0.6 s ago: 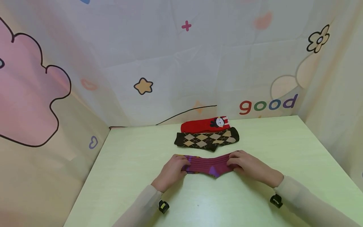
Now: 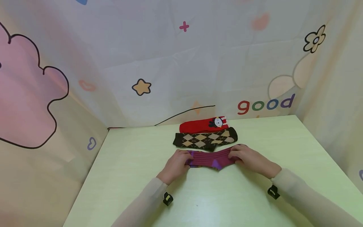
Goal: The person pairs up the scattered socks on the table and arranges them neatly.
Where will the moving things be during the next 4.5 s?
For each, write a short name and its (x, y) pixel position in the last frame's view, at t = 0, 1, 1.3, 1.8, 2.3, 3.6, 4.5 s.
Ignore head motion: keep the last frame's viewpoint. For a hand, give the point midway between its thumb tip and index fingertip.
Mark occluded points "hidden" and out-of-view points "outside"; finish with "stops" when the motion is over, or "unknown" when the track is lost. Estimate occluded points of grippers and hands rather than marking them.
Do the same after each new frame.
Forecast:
left hand: (192, 159) (193, 156) (193, 156) (193, 156) (195, 157) (178, 139) unknown

